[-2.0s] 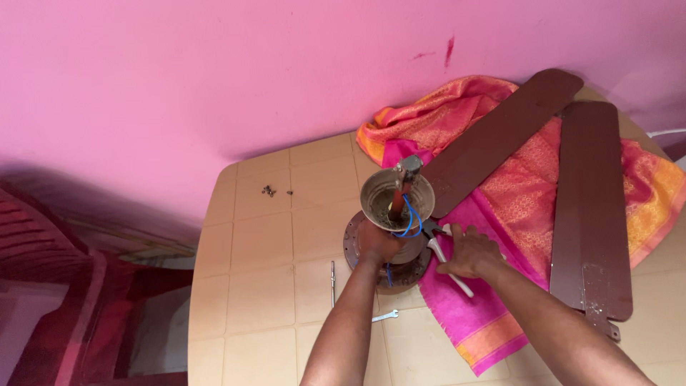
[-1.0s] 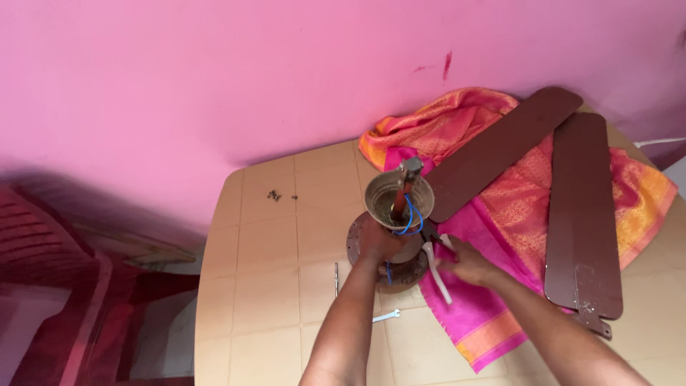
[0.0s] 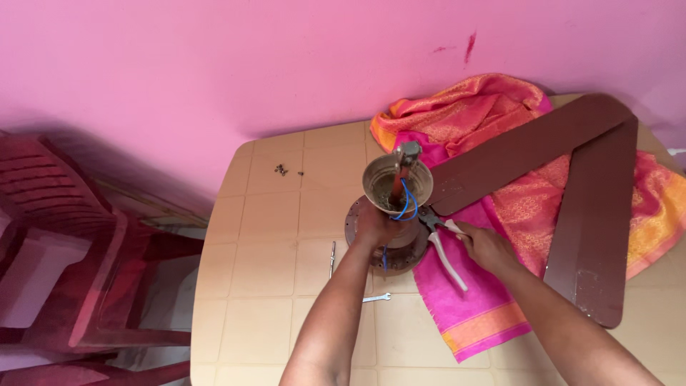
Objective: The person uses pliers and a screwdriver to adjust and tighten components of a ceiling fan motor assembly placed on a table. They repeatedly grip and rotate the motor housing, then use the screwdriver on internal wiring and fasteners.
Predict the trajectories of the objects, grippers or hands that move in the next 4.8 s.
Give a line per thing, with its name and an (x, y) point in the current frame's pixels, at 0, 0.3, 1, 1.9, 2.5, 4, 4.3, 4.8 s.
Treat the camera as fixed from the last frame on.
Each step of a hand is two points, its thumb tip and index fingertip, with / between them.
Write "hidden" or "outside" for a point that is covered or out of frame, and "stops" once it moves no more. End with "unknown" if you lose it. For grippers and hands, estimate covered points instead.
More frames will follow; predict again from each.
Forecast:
left hand: (412, 216)/(394, 197) (411, 214)/(393, 196) (447, 263)/(444, 259) (451, 263)/(449, 260) (451, 260)/(451, 260) (413, 213)/(402, 196) (409, 210)/(403, 198) (414, 208)/(402, 197)
right hand: (460, 235)/(455, 221) (458, 235)/(454, 224) (454, 230)/(451, 217) (461, 231)/(455, 216) (435, 249)/(461, 209) (430, 257)/(457, 227) (425, 255)/(455, 228) (430, 260)/(454, 225)

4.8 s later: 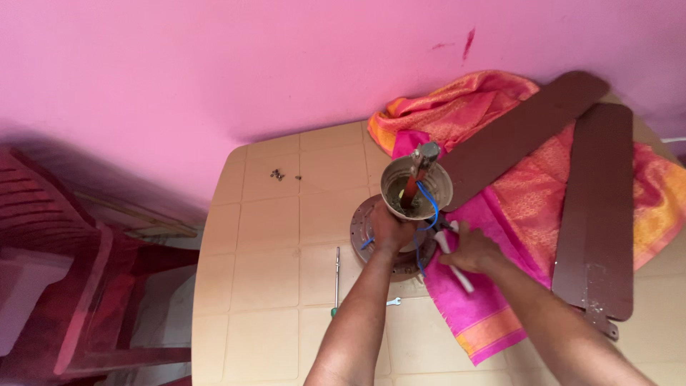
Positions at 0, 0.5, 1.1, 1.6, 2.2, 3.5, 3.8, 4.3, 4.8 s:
left hand: (423, 210)/(409, 199) (417, 210)/(406, 199) (419, 213)/(406, 198) (418, 212)/(407, 198) (423, 217)/(404, 196) (438, 266)/(453, 267) (431, 258)/(451, 269) (428, 255)/(446, 267) (436, 253)/(456, 263)
right hand: (439, 262)/(460, 226) (447, 262)/(468, 225) (434, 262)/(464, 234) (436, 261)/(463, 224) (467, 251)/(469, 239) (474, 264)/(469, 263) (481, 250)/(480, 244) (475, 243)/(475, 239) (468, 244)/(461, 234)

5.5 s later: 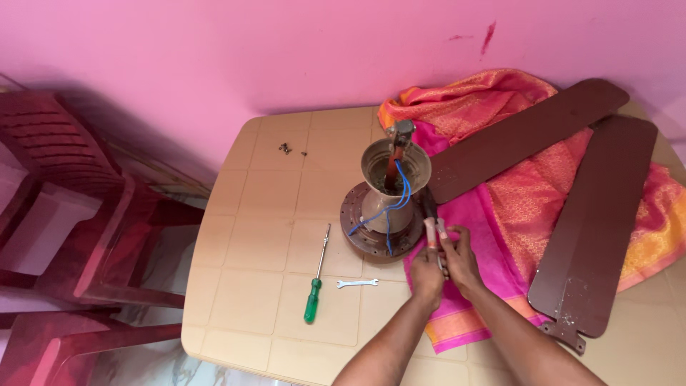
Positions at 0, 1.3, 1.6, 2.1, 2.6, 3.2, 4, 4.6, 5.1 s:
left hand: (431, 243)/(443, 249) (423, 243)/(429, 250) (422, 238)/(434, 247) (421, 239)/(435, 250) (419, 237)/(444, 240) (420, 235)/(431, 252) (425, 240)/(440, 249) (410, 252)/(390, 252) (409, 201)/(394, 178)
right hand: (445, 239)/(449, 233) (445, 226)/(453, 230) (442, 221)/(448, 223) (440, 221)/(443, 224) (419, 226)/(447, 230) (444, 223)/(451, 226) (407, 237)/(452, 216) (424, 237)/(458, 220) (419, 238)/(453, 221)

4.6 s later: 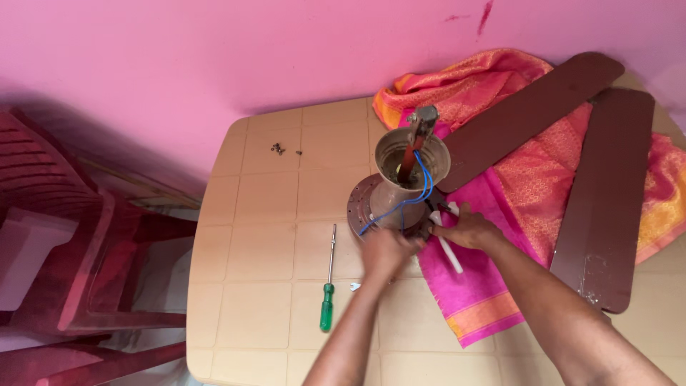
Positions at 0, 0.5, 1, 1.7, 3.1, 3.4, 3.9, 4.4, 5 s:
white-handled pliers: (443, 217) (442, 219) (437, 220) (437, 221) (449, 228) stops
left hand: (422, 248)/(401, 251) (419, 195)/(401, 173) (422, 189)/(404, 172) (420, 192)/(395, 176) (429, 186)/(403, 169) stops
right hand: (433, 232)/(464, 211) (430, 233)/(462, 212) (425, 233)/(461, 219) (420, 232)/(463, 221) (440, 260)/(469, 212) (433, 258)/(469, 210) (437, 249)/(467, 221) (442, 250)/(470, 222) (427, 252)/(467, 219)

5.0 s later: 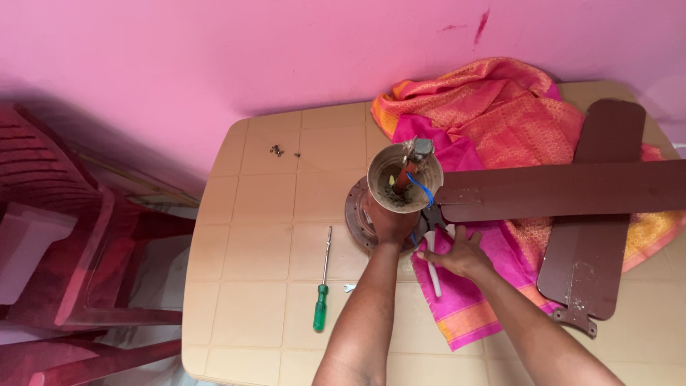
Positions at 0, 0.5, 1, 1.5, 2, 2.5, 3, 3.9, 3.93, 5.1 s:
right hand: (420, 257)/(460, 225) (424, 257)/(463, 218) (431, 258)/(464, 216) (426, 254)/(463, 217) (427, 261)/(468, 225) (427, 262)/(464, 222) (421, 262)/(461, 223) (431, 261)/(463, 225) (431, 261)/(463, 224) (430, 248)/(469, 214)

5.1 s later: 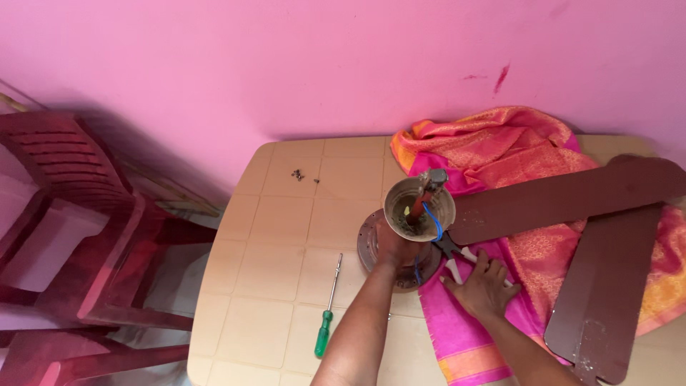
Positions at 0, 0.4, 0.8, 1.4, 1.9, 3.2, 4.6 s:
left hand: (431, 229)/(415, 213) (432, 227)/(419, 214) (432, 231)/(419, 213) (433, 234)/(416, 209) (431, 230)/(417, 215) (432, 232)/(417, 210) (433, 270)/(439, 279)
right hand: (442, 280)/(484, 250) (452, 282)/(480, 258) (458, 286)/(482, 256) (456, 289)/(483, 261) (433, 282)/(466, 265) (463, 266)/(463, 263) (459, 258)/(460, 265)

